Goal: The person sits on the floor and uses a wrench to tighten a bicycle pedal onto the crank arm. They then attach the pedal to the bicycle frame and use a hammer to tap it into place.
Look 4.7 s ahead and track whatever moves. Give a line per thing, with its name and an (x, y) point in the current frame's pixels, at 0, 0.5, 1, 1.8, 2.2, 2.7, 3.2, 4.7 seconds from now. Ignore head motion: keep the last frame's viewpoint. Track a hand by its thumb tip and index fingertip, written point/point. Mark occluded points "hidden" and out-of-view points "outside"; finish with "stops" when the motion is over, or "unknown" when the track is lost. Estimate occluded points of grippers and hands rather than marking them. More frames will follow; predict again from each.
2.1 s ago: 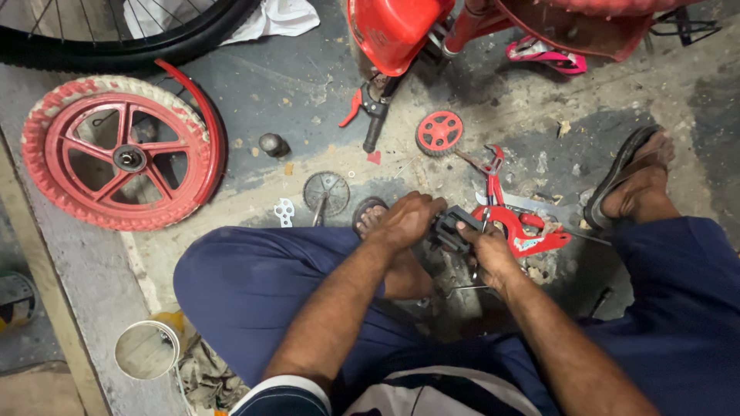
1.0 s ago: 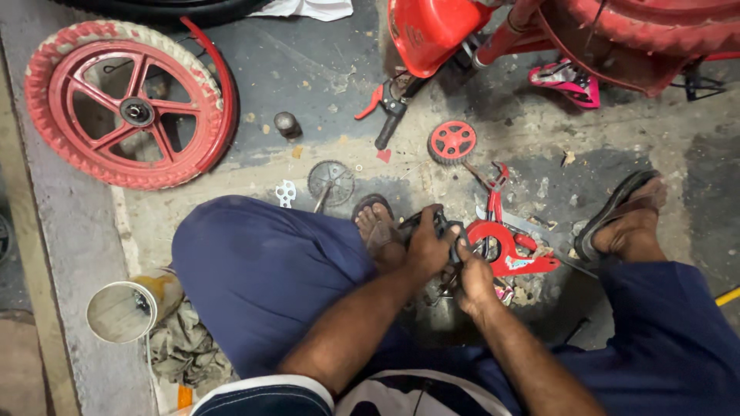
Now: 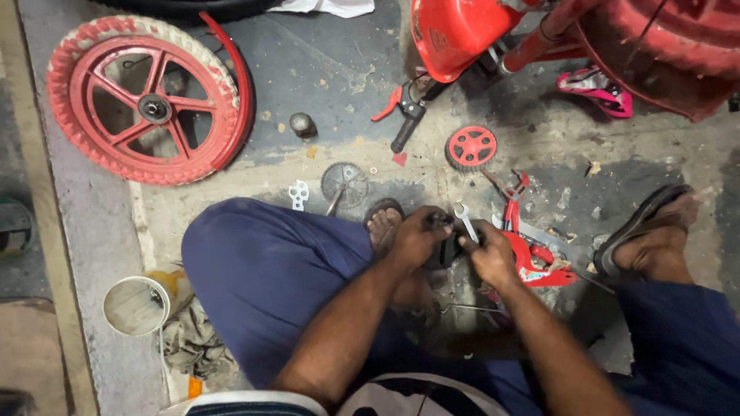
silver open-end wrench: (469, 229) (450, 227) (489, 225) (468, 245) (458, 244) (454, 245) (479, 223) (455, 224)
left hand: (451, 232)/(446, 215) (448, 245)/(445, 227) (447, 245)/(444, 230) (448, 245)/(449, 230) (446, 249)/(445, 232) (450, 240)/(450, 226) (459, 240)/(455, 221) (446, 239)/(443, 213)
right hand: (463, 241)/(466, 224) (442, 236)/(447, 231) (494, 238)/(489, 221) (481, 259)/(482, 251) (469, 257)/(467, 245) (453, 255)/(454, 246) (506, 229)/(495, 218) (472, 231)/(469, 223)

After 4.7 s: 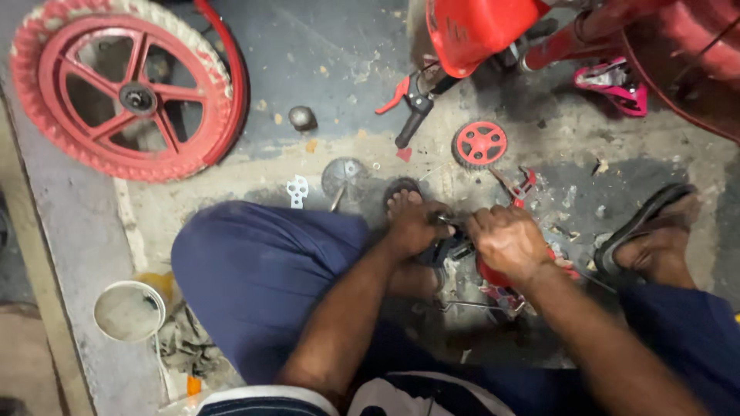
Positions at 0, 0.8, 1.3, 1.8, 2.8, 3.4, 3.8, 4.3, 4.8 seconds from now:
black bicycle pedal with crank arm: (449, 236) (447, 250) (446, 252) (450, 254) (455, 255) (441, 258) (446, 252) (448, 257) (450, 259)
silver open-end wrench: (460, 224) (467, 259) (467, 247) (469, 253) (510, 247) (467, 257) (469, 255) (495, 263) (478, 250)
left hand: (448, 235)/(445, 208) (452, 255)/(454, 235) (457, 256)/(456, 238) (460, 262)/(470, 235) (458, 265)/(476, 246) (436, 279)/(444, 259) (451, 265)/(448, 246) (433, 285)/(445, 263) (442, 286)/(449, 264)
right hand: (477, 233)/(475, 224) (471, 276)/(470, 263) (457, 248)/(459, 236) (463, 254)/(461, 239) (501, 256)/(504, 245) (459, 269)/(458, 254) (461, 269)/(461, 255) (509, 283)/(512, 268) (488, 263)/(498, 261)

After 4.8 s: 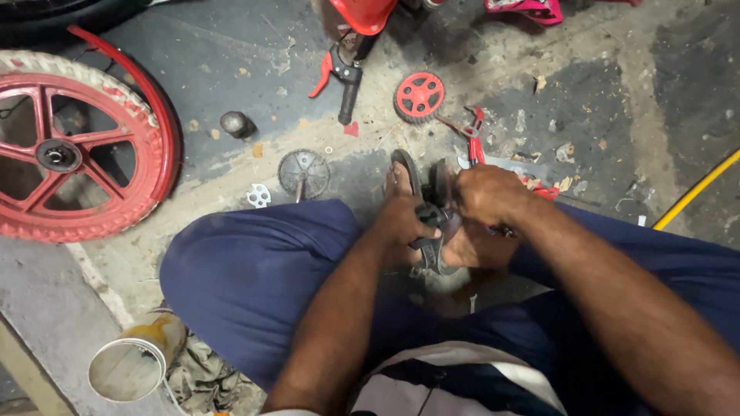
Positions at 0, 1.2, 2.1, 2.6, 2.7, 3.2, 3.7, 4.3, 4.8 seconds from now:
silver open-end wrench: (451, 199) (470, 237) (445, 200) (442, 196) (444, 198) (462, 211) (458, 237) (452, 245) (468, 202)
right hand: (464, 208)/(473, 203) (491, 261)/(507, 263) (447, 189)/(453, 185) (427, 179)/(436, 180) (431, 177)/(436, 182) (461, 200)/(466, 197) (474, 266)/(477, 260) (464, 269)/(461, 257) (486, 194)/(481, 185)

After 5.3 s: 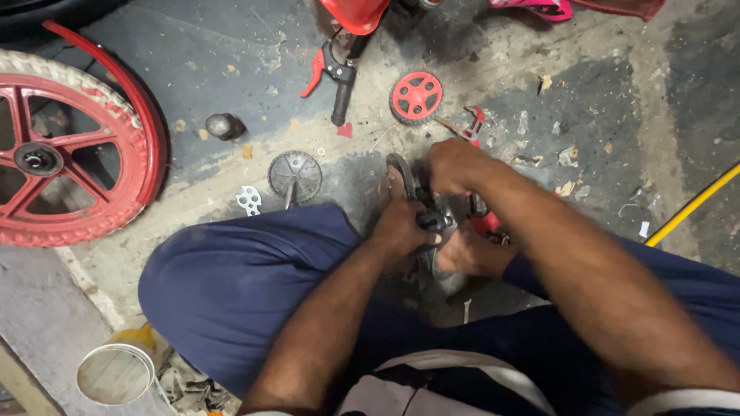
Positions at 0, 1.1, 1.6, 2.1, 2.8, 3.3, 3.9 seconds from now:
silver open-end wrench: (446, 206) (480, 229) (456, 203) (433, 203) (437, 210) (468, 208) (446, 239)
right hand: (444, 185)/(448, 177) (501, 244)/(503, 235) (466, 189)/(472, 186) (414, 175)/(416, 155) (420, 185)/(422, 161) (473, 204)/(486, 186) (435, 267)/(442, 257)

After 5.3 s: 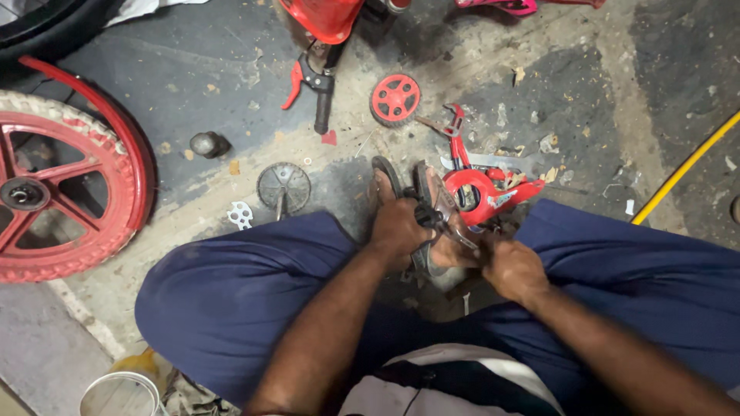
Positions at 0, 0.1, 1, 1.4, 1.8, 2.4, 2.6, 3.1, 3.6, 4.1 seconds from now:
silver open-end wrench: (462, 238) (458, 236) (442, 241) (445, 240) (446, 243) (439, 208) (431, 210) (459, 233) (454, 248) (446, 203)
right hand: (480, 259)/(477, 241) (478, 262)/(477, 240) (435, 255)/(437, 247) (445, 257)/(438, 248) (458, 269)/(459, 264) (437, 194)/(435, 184) (426, 197)/(422, 189) (479, 254)/(482, 245) (464, 276)/(473, 265) (466, 192)/(466, 188)

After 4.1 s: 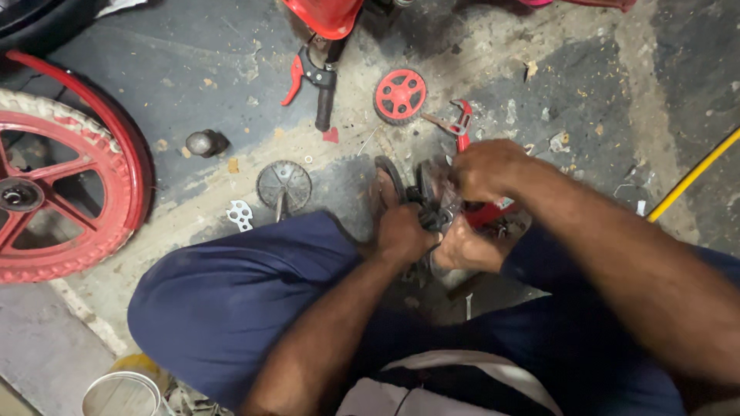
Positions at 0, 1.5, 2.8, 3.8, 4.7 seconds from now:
silver open-end wrench: (451, 203) (444, 215) (445, 209) (451, 235) (429, 231)
left hand: (435, 235)/(421, 220) (438, 237)/(424, 219) (437, 236)/(421, 221) (439, 238)/(422, 222) (434, 229)/(417, 203)
right hand: (472, 193)/(472, 188) (443, 196)/(444, 193) (457, 197)/(451, 194) (452, 259)/(463, 243) (429, 262)/(425, 251)

